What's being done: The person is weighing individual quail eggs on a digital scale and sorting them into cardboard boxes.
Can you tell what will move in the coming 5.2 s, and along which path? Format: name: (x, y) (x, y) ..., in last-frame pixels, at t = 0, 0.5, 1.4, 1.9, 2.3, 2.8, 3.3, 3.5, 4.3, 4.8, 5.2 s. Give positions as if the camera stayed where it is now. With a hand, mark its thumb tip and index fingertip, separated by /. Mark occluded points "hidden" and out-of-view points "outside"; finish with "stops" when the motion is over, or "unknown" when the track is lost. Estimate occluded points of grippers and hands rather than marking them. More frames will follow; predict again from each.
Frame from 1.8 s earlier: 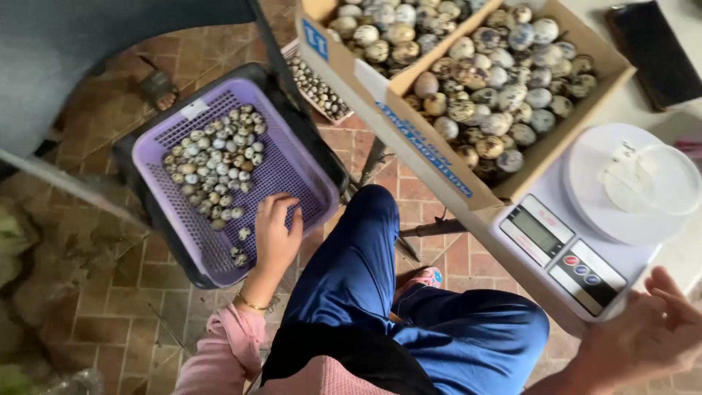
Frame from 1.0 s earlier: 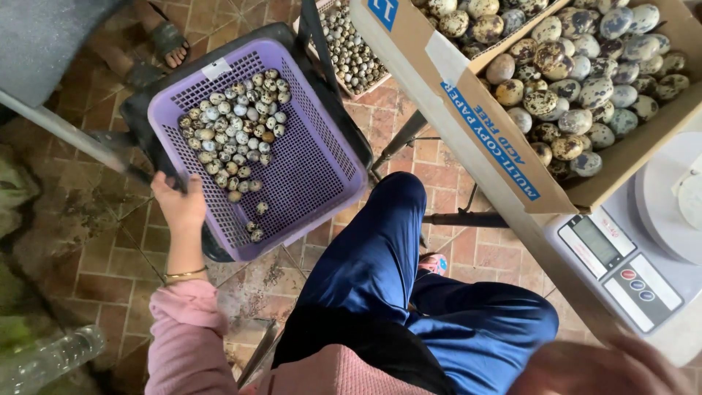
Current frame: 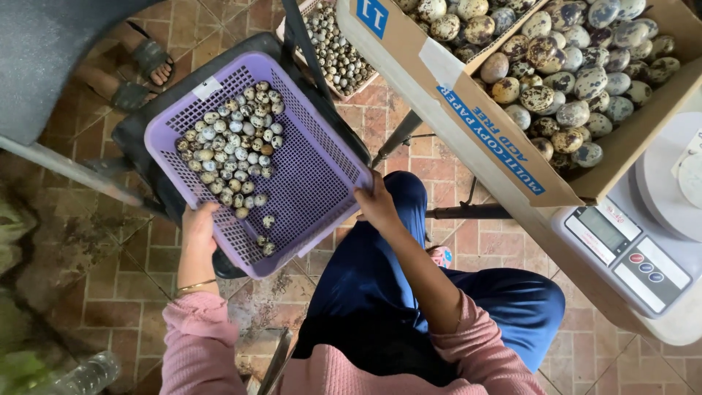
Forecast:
purple plastic basket: (259, 165) (267, 161) (301, 189) (383, 261) (470, 322) (507, 336) (511, 331) (513, 329) (501, 305) (493, 300) (497, 308)
left hand: (224, 205)/(209, 197) (228, 193)/(199, 197) (206, 137)/(196, 136) (268, 195)/(255, 196) (359, 241)/(347, 237) (399, 260)/(387, 256) (402, 253)/(391, 250) (407, 251)/(397, 247) (403, 239)/(393, 239) stops
right hand: (353, 188)/(367, 170) (334, 186)/(363, 184) (375, 248)/(369, 240) (461, 312)/(459, 301) (554, 385)/(544, 357) (575, 384)/(566, 377) (586, 381)/(579, 381) (594, 378)/(586, 376) (600, 363)/(584, 347) (592, 359)/(583, 341) (606, 361)/(647, 352)

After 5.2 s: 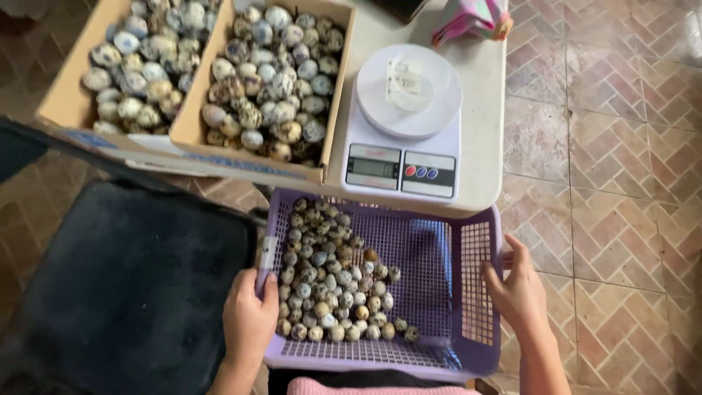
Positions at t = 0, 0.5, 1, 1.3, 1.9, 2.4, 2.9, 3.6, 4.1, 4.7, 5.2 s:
dark-speckled quail egg: hidden hidden hidden (362, 247) (427, 78) (418, 77) (406, 83) (404, 90) (410, 79) stops
left hand: (273, 281)/(264, 285) (310, 255)/(308, 236) (322, 231)/(325, 223) (321, 234)/(324, 224) (324, 235)/(329, 221) (323, 237)/(327, 227) (326, 240)/(331, 223) (326, 239)/(330, 223) stops
right hand: (486, 267)/(510, 239) (362, 252)/(355, 238) (340, 238)/(344, 229) (368, 254)/(356, 242) (427, 89)/(434, 73) (419, 88)/(425, 71) (409, 89)/(415, 75) (410, 95)/(414, 74) (442, 88)/(442, 66) (444, 96)/(445, 72) (438, 102)/(438, 74)

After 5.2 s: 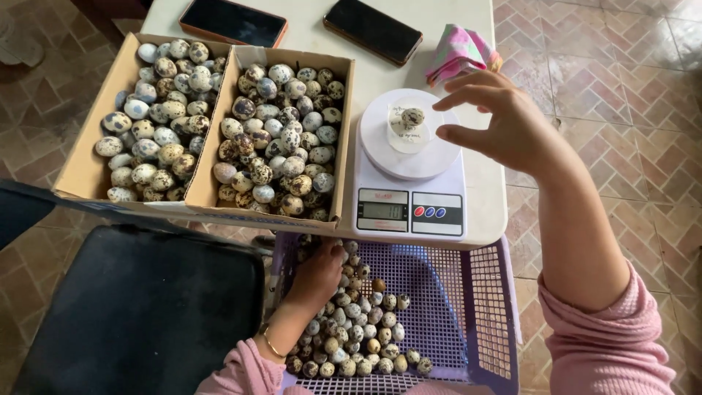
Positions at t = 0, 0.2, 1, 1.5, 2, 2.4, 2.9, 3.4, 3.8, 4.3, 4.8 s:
dark-speckled quail egg: (412, 117) (412, 117) (412, 117) (412, 117) (412, 117) (412, 117) (412, 117) (412, 117) (407, 115) (407, 115) (339, 77)
left hand: (334, 263)/(339, 253) (337, 263)/(344, 249) (337, 260)/(349, 242) (336, 262)/(349, 246) (346, 261)/(344, 249) (348, 264)/(348, 254) (342, 267)/(349, 251) (341, 264)/(346, 253) (336, 267)/(342, 257) (336, 267)/(344, 257) (308, 237)/(295, 229)
right hand: (441, 136)/(439, 110) (439, 133)/(438, 107) (434, 132)/(431, 111) (433, 118)/(431, 110) (454, 225)/(469, 177) (443, 241)/(477, 184) (445, 246)/(475, 187) (465, 175)/(471, 151) (414, 115)/(425, 108) (405, 124)/(419, 105) (343, 80)/(355, 69)

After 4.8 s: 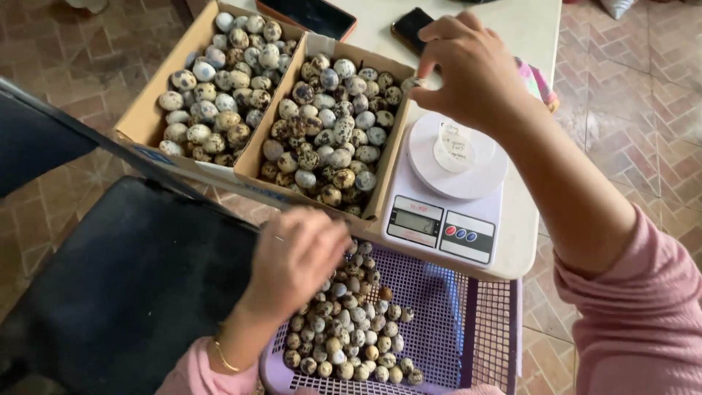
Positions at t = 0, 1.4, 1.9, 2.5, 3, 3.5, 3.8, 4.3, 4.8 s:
dark-speckled quail egg: (410, 86) (363, 66) (369, 73) stops
gray spotted quail egg: hidden hidden hidden hidden hidden (375, 310) (391, 312) (436, 313) (482, 145)
left hand: (348, 232)/(341, 221) (330, 210)/(316, 195) (318, 241)/(311, 237) (339, 291)/(341, 291) (344, 293)/(348, 283) (340, 311)/(341, 302) (322, 338)/(330, 322) (341, 326)/(347, 311) (369, 273)/(375, 256)
right hand: (412, 89)/(426, 81) (374, 73)/(356, 51) (406, 334)/(400, 319) (377, 306)/(371, 303) (366, 326)/(364, 302) (377, 318)/(371, 303) (381, 317)/(375, 303) (440, 328)/(438, 310) (479, 155)/(490, 139)

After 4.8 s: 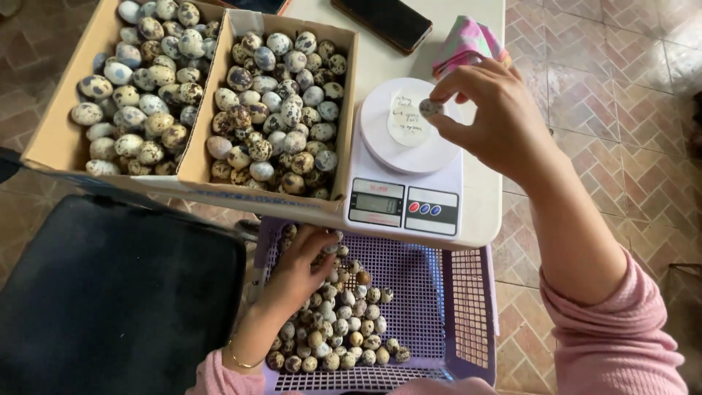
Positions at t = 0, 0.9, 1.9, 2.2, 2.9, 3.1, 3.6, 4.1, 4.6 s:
gray spotted quail egg: (431, 109) (406, 117) (413, 106) stops
right hand: (429, 120)/(438, 100) (420, 116)/(421, 98) (480, 150)/(482, 131) (478, 151)/(480, 134) (467, 145)/(466, 132) (463, 143)/(462, 130) (439, 107)/(446, 101) (418, 104)/(437, 99) (411, 111)/(438, 97)

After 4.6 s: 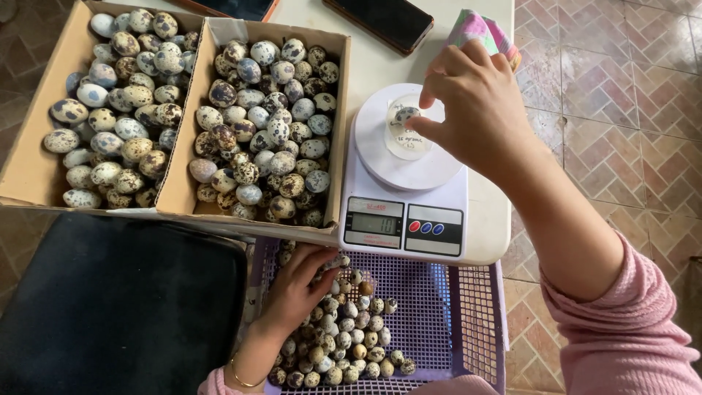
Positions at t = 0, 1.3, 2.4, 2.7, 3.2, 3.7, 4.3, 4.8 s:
gray spotted quail egg: (407, 116) (364, 102) (254, 98) stops
pale blue-gray quail egg: hidden hidden (324, 281) (335, 308) (427, 136) (409, 126) stops
left hand: (340, 273)/(337, 251) (331, 278)/(331, 264) (330, 297)/(319, 276) (342, 311)/(317, 306) (341, 289)/(335, 277) (331, 291)/(326, 283) (334, 299)/(328, 294) (334, 293)/(331, 286)
right hand: (404, 124)/(433, 109) (363, 114)/(379, 95) (329, 289)/(329, 283) (338, 326)/(336, 299) (427, 148)/(428, 126) (408, 135)/(411, 121) (422, 141)/(435, 111) (382, 291)/(386, 291)

